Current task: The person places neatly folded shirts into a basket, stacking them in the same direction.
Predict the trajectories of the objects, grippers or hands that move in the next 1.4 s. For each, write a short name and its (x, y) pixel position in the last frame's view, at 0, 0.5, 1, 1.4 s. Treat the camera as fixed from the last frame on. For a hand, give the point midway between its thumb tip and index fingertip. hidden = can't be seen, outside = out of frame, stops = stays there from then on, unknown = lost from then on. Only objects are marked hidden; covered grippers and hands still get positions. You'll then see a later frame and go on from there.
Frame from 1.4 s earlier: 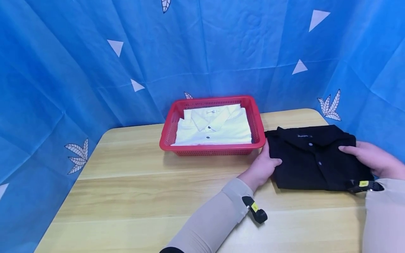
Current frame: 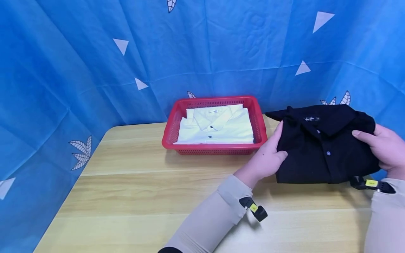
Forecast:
black folded polo shirt: (326, 145) (316, 138) (295, 130) hidden
left hand: (284, 135) (269, 123) (244, 112) unknown
right hand: (350, 131) (348, 120) (330, 112) unknown

